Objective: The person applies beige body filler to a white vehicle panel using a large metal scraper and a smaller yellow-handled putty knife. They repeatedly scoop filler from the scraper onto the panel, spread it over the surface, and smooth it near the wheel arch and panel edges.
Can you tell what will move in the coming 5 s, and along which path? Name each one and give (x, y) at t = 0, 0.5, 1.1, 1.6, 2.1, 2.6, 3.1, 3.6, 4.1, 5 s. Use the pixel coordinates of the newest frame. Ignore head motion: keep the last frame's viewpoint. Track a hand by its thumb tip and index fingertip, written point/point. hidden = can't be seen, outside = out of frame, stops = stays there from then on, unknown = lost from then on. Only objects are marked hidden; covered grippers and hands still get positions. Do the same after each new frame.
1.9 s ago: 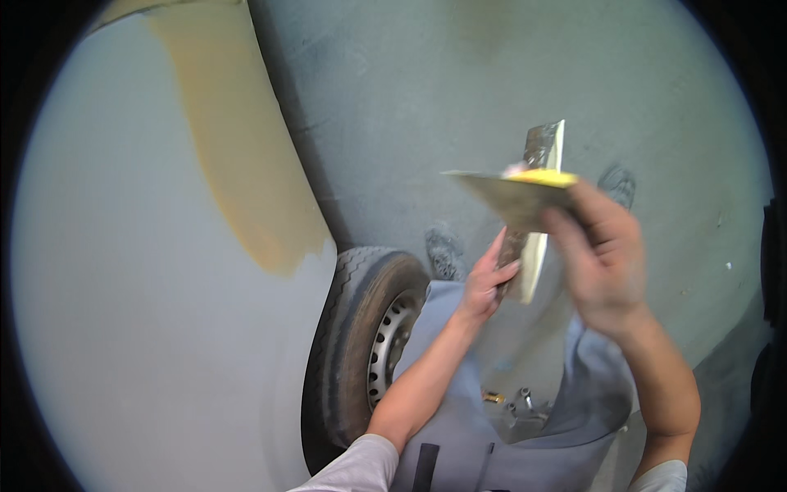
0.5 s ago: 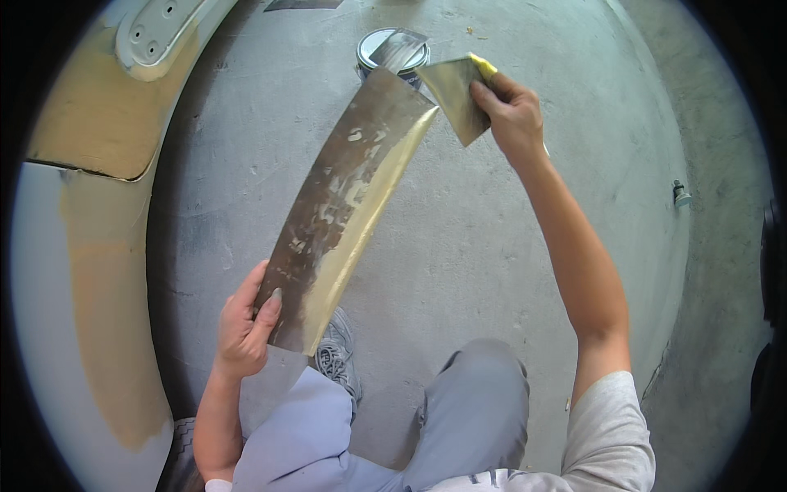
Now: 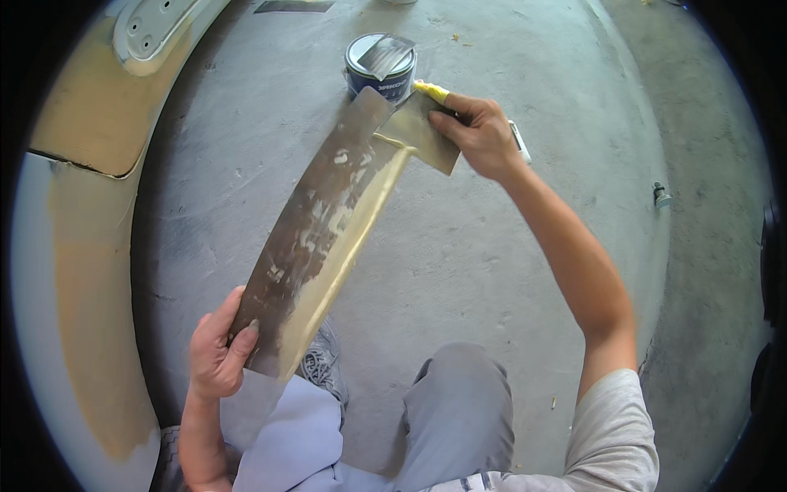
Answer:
large dark worn metal scraper: (326, 228) (307, 187) (314, 220) (288, 227) (355, 269) (281, 225) (214, 382) (228, 461) hidden hidden
small putty knife with yellow grip: (421, 130) (333, 265) (439, 126) (345, 317) (442, 101) (379, 274) (395, 262) (359, 319) (504, 283) (498, 304)
small shiny rectangular steel scraper: (385, 57) (385, 57) (385, 57) (385, 57) (385, 57) (385, 57) (385, 57) (385, 57) (385, 57) (408, 296)
left hand: (254, 329)/(246, 284) (266, 250)/(261, 217) (253, 312)/(243, 270) (250, 301)/(246, 256) (295, 351)/(346, 322) (269, 259)/(277, 238) (226, 398)/(220, 378) (206, 477)/(204, 455) (282, 247)/(272, 241) (369, 261)/(383, 260)
right hand: (430, 116)/(423, 102) (354, 249)/(349, 237) (451, 116)/(447, 106) (367, 290)/(350, 265) (461, 102)/(455, 80) (395, 266)/(386, 220) (420, 258)/(407, 224) (383, 308)/(368, 266) (525, 283)/(534, 248) (515, 318)/(517, 293)

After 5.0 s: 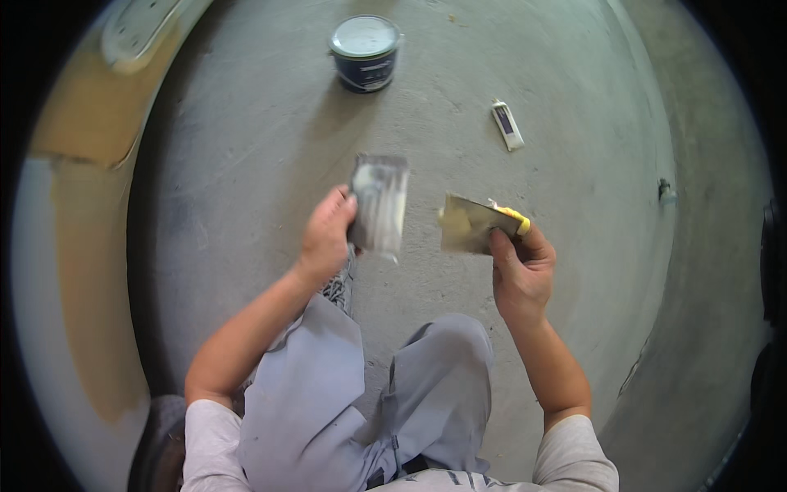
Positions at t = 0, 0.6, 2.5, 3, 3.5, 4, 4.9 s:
small putty knife with yellow grip: (475, 225) (260, 341) (168, 261) (145, 220) (143, 265) (158, 298) (147, 291)
small shiny rectangular steel scraper: (379, 205) (201, 298) (205, 399) (160, 302) (156, 304) (147, 311) (172, 346)
left hand: (352, 191)/(366, 193) (220, 295)/(236, 271) (206, 401)/(211, 398) (162, 313)/(165, 307) (147, 299)/(150, 291) (151, 315)/(152, 307) (182, 360)/(180, 353)
right hand: (493, 240)/(494, 213) (283, 363)/(264, 364) (176, 259)/(178, 252) (150, 215)/(152, 214) (150, 259)/(147, 256) (164, 287)/(166, 288) (155, 285)/(154, 281)

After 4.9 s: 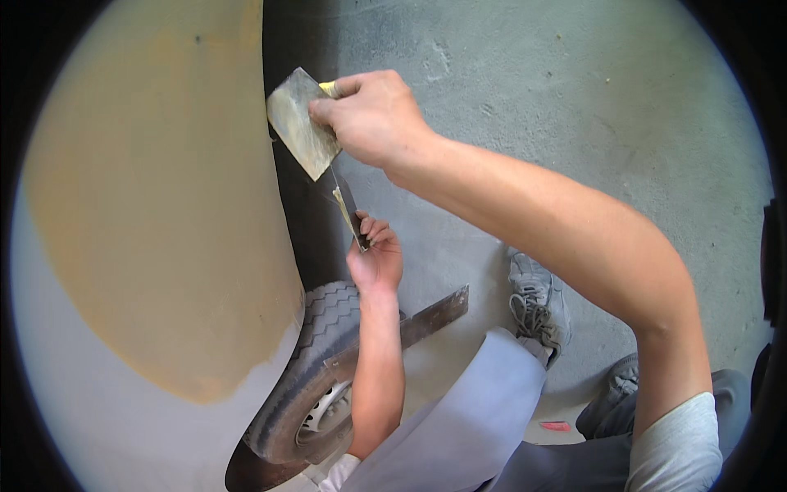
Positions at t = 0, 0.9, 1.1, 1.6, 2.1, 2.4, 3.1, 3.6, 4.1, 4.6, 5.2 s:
small putty knife with yellow grip: (304, 123) (355, 149) (304, 155) (320, 269) (399, 240) (326, 211) (318, 274) (416, 265) hidden (672, 55) outside
small shiny rectangular steel scraper: (347, 207) (342, 230) (375, 245) (391, 236) (354, 248) (404, 275) (420, 247) (373, 208) (530, 145) outside (387, 79)
left hand: (359, 225)/(358, 214) (354, 242)/(357, 232) (382, 259)/(386, 249) (396, 259)/(401, 252) (364, 265)/(370, 254) (404, 270)/(411, 261) (423, 264)/(428, 251) (392, 242)/(404, 221) (421, 141)/(484, 139) outside (387, 85)/(400, 71)
right hand: (319, 111)/(320, 107) (372, 139)/(371, 133) (320, 150)/(321, 142) (329, 263)/(332, 255) (420, 223)/(412, 221) (345, 207)/(346, 199) (332, 275)/(333, 269) (429, 249)/(423, 237) unknown

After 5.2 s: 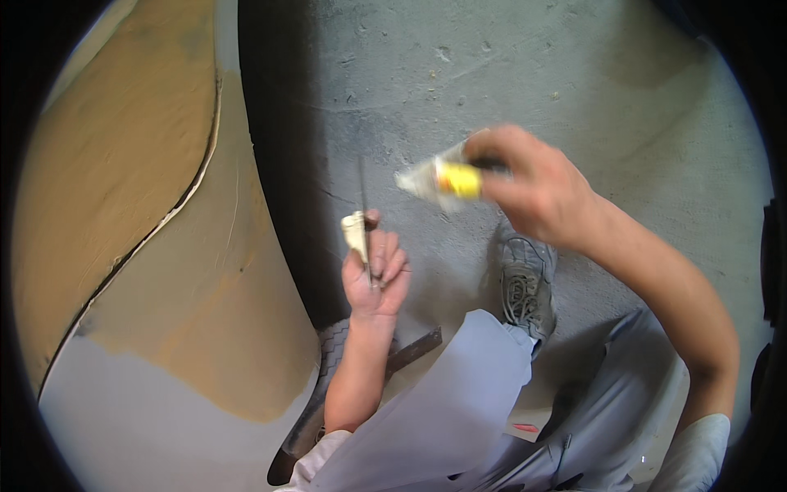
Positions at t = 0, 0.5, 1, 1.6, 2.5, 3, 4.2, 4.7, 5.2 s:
small putty knife with yellow grip: (437, 180) (277, 85) (276, 93) (343, 152) (287, 146) (386, 168) (266, 161) (267, 179) (286, 146)
small shiny rectangular steel scraper: (364, 224) (349, 225) (334, 202) (312, 186) (347, 219) (335, 206) hidden (383, 218) (385, 252)
left hand: (364, 232)/(373, 214) (348, 232)/(357, 221) (335, 212)/(343, 201) (321, 192)/(327, 182) (352, 218)/(355, 205) (344, 219)/(354, 200) (378, 266)/(394, 250) (383, 260)/(398, 245) (382, 255)/(391, 249)
right hand: (483, 186)/(462, 168) (293, 74)/(290, 75) (292, 81)/(287, 84) (352, 130)/(351, 130) (303, 139)/(299, 143) (388, 170)/(382, 168) (272, 145)/(257, 157) (272, 160)/(265, 179) (295, 123)/(301, 131)

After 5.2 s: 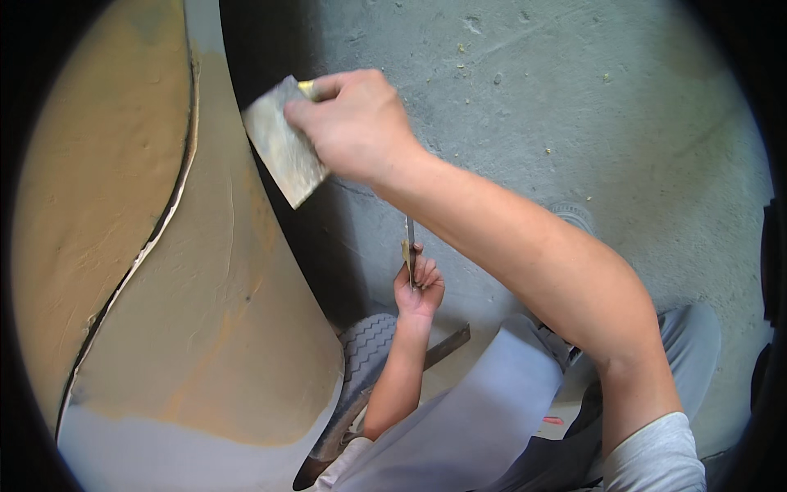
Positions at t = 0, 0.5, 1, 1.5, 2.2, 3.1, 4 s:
small putty knife with yellow grip: (287, 140) (476, 118) (672, 438) hidden hidden hidden hidden
small shiny rectangular steel scraper: (409, 250) (450, 202) outside hidden hidden hidden hidden
left hand: (406, 253)/(416, 246) (435, 219)/(453, 199) outside unknown
right hand: (295, 111)/(304, 120) (488, 83)/(472, 88) (695, 459)/(744, 384) unknown

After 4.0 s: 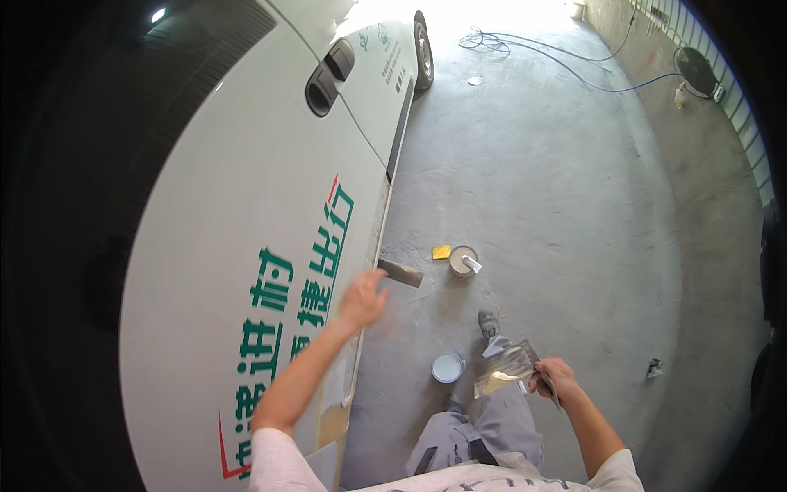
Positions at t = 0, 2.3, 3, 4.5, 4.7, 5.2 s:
small putty knife with yellow grip: (548, 386) (551, 273) (525, 181) (519, 119) (520, 123) (522, 134)
small shiny rectangular steel scraper: (507, 368) (508, 262) (486, 175) (507, 133) (509, 137) (511, 146)
long smooth steel scraper with filler on its edge: (400, 273) (400, 273) (400, 273) (400, 273) (398, 183) (400, 175)
white van sliding door with green lettering: (240, 271) hidden (265, 237) (337, 218) stops
right hand: (538, 365)/(535, 378) (537, 255)/(535, 266) (512, 171)/(510, 177) (516, 122)/(518, 124) (518, 125)/(518, 128) (520, 134)/(521, 138)

